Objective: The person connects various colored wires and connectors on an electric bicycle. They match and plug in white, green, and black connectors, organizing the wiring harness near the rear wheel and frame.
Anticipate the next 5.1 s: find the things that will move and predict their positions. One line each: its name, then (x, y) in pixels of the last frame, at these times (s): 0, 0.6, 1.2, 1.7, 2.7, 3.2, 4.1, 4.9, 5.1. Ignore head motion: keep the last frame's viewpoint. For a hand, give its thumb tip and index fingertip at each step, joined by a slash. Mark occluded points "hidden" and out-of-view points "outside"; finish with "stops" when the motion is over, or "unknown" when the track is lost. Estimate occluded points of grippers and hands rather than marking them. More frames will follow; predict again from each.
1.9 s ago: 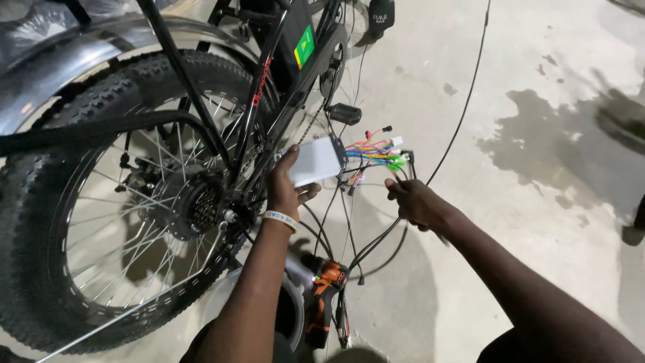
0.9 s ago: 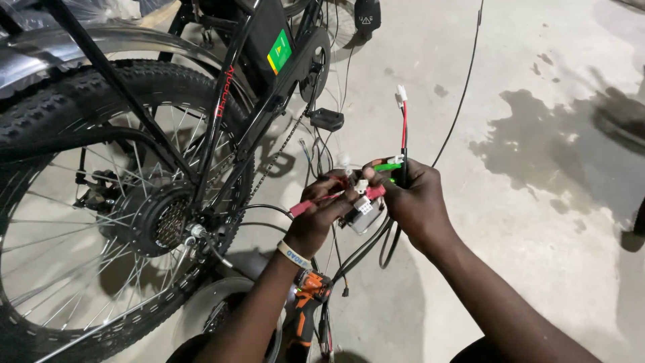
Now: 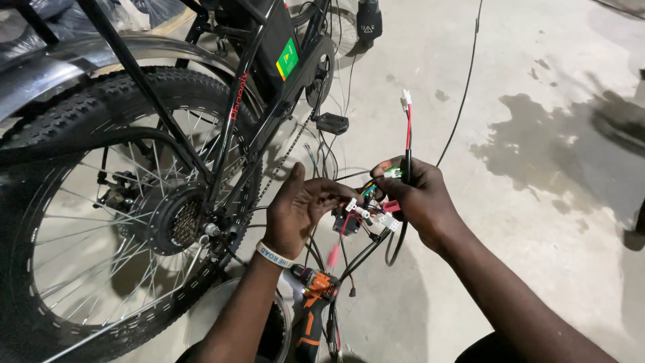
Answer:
silver controller box with colored wires: (355, 214) (353, 216) (357, 216) (349, 223) (357, 214) (362, 218) (338, 221) (342, 233) (341, 239)
black power cable with angled plug and white connector: (390, 260) (389, 263) (392, 265) (398, 268) (396, 263) (403, 264) (396, 296) (391, 232) (386, 236)
left hand: (295, 165)/(350, 189) (353, 204)/(361, 181) (364, 202)/(362, 185) (355, 196)/(358, 191) (331, 187)/(361, 192) (360, 191)/(364, 198) (337, 181)/(345, 188) (347, 181)/(355, 188) (346, 189)/(356, 195)
right hand: (379, 178)/(376, 171) (381, 178)/(376, 175) (379, 181)/(374, 180) (361, 191)/(366, 194) (372, 172)/(375, 176) (370, 183)/(371, 182) (401, 161)/(391, 140) (380, 184)/(400, 127) (372, 188)/(399, 134)

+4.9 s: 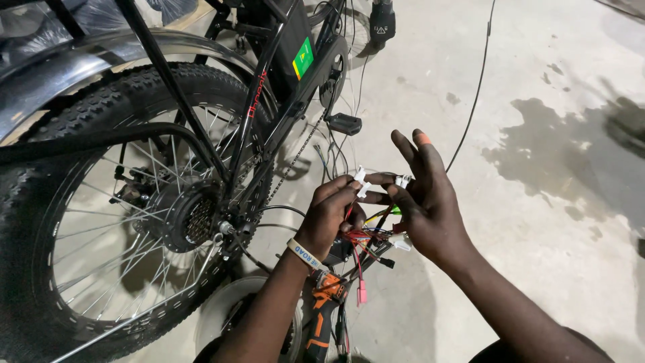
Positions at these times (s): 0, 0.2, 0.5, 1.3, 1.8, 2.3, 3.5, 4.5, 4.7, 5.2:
silver controller box with colored wires: (353, 237) (350, 243) (357, 235) (351, 225) (354, 223) (354, 227) (354, 230) (354, 233) (352, 233) (339, 235)
black power cable with angled plug and white connector: (403, 237) (398, 241) (404, 235) (408, 297) (411, 298) (426, 301) (440, 301) (409, 303) (406, 300) (424, 300)
left hand: (358, 185)/(367, 191) (356, 192)/(366, 198) (367, 188)/(373, 199) (359, 185)/(367, 184) (363, 189)/(366, 186) (368, 196)/(371, 191) (363, 197)/(372, 202) (365, 201)/(369, 208) (368, 199)/(376, 206) (361, 188)/(357, 178)
right hand: (393, 189)/(415, 131) (385, 192)/(413, 137) (385, 176)/(401, 162) (406, 172)/(405, 168) (390, 188)/(393, 184) (384, 189)/(387, 191) (388, 198)/(392, 199) (379, 206)/(383, 208) (381, 197)/(386, 197) (389, 197)/(387, 194)

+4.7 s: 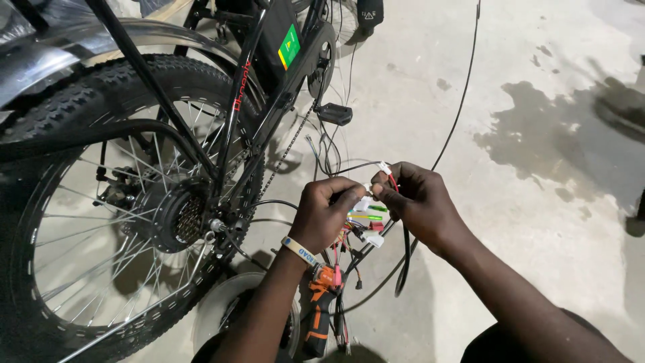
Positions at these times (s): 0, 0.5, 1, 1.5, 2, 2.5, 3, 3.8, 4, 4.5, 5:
silver controller box with colored wires: (343, 227) (330, 230) (330, 226) (331, 233) (336, 228) (335, 230) (336, 219) (307, 186) (307, 202) (299, 205) (307, 208)
black power cable with angled plug and white connector: (398, 292) (416, 292) (409, 293) (406, 293) (398, 291) (387, 283) (469, 243) (423, 245) (374, 286) (375, 296) (336, 305)
left hand: (357, 192)/(365, 199) (350, 181)/(346, 170) (355, 187)/(340, 174) (354, 193)/(339, 183) (349, 181)/(339, 177) (338, 171)/(334, 170) (367, 200)/(351, 175) (294, 156)/(303, 148) (288, 149)/(300, 148) (284, 149)/(294, 164) (298, 138)/(304, 164)
right hand: (371, 190)/(376, 189) (378, 189)/(376, 186) (376, 190)/(380, 191) (370, 196)/(378, 200) (377, 187)/(376, 182) (379, 189)/(378, 182) (395, 175)/(405, 148) (391, 198)/(375, 181) (344, 234)/(338, 232) (361, 287)/(368, 302) (344, 286)/(354, 293)

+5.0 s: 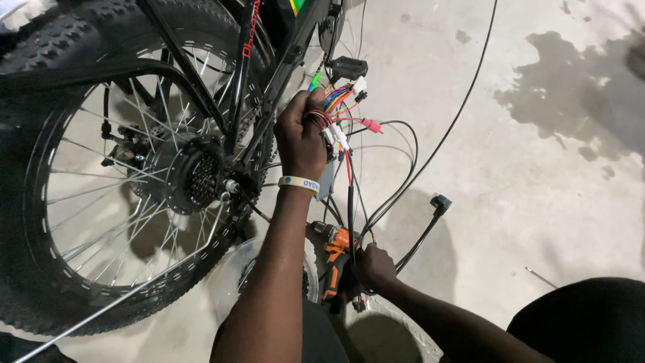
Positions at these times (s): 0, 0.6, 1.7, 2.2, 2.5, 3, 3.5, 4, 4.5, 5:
silver controller box with colored wires: (326, 166) (326, 166) (336, 169) (400, 189) (399, 191) (353, 186) (358, 186) (349, 182) (341, 177) (333, 178)
black power cable with angled plug and white connector: (358, 264) (372, 249) (353, 250) (373, 269) (393, 281) (372, 266) (367, 274) (354, 265) (358, 266) (352, 260)
black power cable with angled plug and white connector: (363, 237) (371, 216) (436, 108) (477, 92) (437, 108) (439, 21) (428, 91) (405, 196) (413, 211) (533, 98)
left hand: (318, 89)/(324, 119) (318, 89)/(326, 115) (328, 99)/(337, 122) (414, 126)/(419, 123) (415, 121)/(405, 112) (362, 108)/(353, 107) (336, 109)/(331, 105) (327, 127)/(318, 106) (338, 121)/(329, 96) (324, 123)/(319, 117)
right hand: (358, 253)/(368, 261) (363, 212)/(368, 203) (446, 122)/(432, 125) (504, 114)/(508, 115) (452, 140)/(449, 145) (465, 52)/(437, 58) (453, 101)/(437, 115) (409, 212)/(401, 210) (395, 213)/(400, 182) (594, 110)/(606, 106)

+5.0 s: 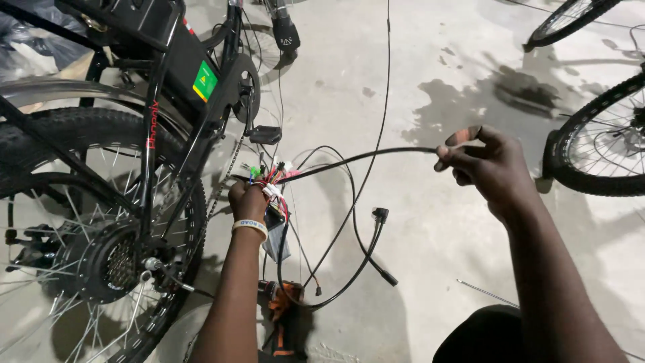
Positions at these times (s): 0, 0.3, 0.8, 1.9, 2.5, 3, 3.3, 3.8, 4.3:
silver controller box with colored wires: (276, 230) (292, 238) (325, 227) (314, 239) (299, 237) (245, 225) (244, 231) (228, 247) (262, 221)
black power cable with angled plug and white connector: (307, 307) (322, 310) (314, 308) (318, 313) (314, 310) (300, 292) (303, 294) (302, 306) (294, 302)
black power cable with angled plug and white connector: (373, 153) (376, 138) (264, 210) (370, 177) (356, 176) (423, 163) (381, 230) (406, 227) (406, 227)
black motor cable with colored wire ends: (264, 228) (264, 228) (264, 228) (264, 228) (264, 228) (264, 228) (264, 228) (264, 228) (300, 213)
left hand: (257, 182)/(253, 176) (290, 174)/(296, 181) (327, 177)/(320, 173) (327, 178)/(326, 182) (281, 178)/(283, 171) (221, 180)/(226, 170) (220, 184)/(229, 174) (206, 189)/(210, 198) (243, 177)/(241, 183)
right hand: (438, 148)/(448, 142) (428, 146)/(432, 141) (355, 206)/(347, 189) (395, 138)/(398, 139) (421, 141)/(434, 140) (531, 96)/(525, 80) (406, 165)/(401, 152) (336, 188)/(342, 143) (297, 207)/(308, 198)

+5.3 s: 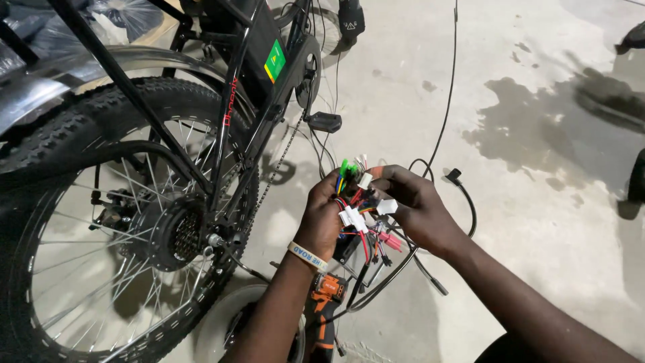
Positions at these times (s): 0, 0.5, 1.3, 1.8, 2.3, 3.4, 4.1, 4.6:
silver controller box with colored wires: (348, 230) (353, 234) (347, 229) (364, 221) (384, 226) (361, 227) (388, 249) (378, 232)
black power cable with angled plug and white connector: (353, 308) (348, 309) (357, 310) (357, 312) (366, 322) (344, 318) (346, 324) (352, 323)
black motor cable with colored wire ends: (388, 217) (396, 236) (401, 232) (415, 233) (412, 255) (395, 268) (403, 276) (405, 255)
left hand: (358, 190)/(362, 176) (364, 190)/(367, 185) (350, 174)/(349, 174) (378, 182)/(377, 183) (387, 199)/(385, 199) (348, 168)/(353, 176) (397, 198)/(402, 201) (374, 179)/(380, 183)
right hand: (397, 214)/(369, 180) (381, 187)/(380, 186) (393, 187)/(393, 187) (410, 174)/(414, 179) (388, 194)/(397, 184) (383, 246)/(382, 236) (398, 235)/(410, 167) (401, 191)/(395, 190)

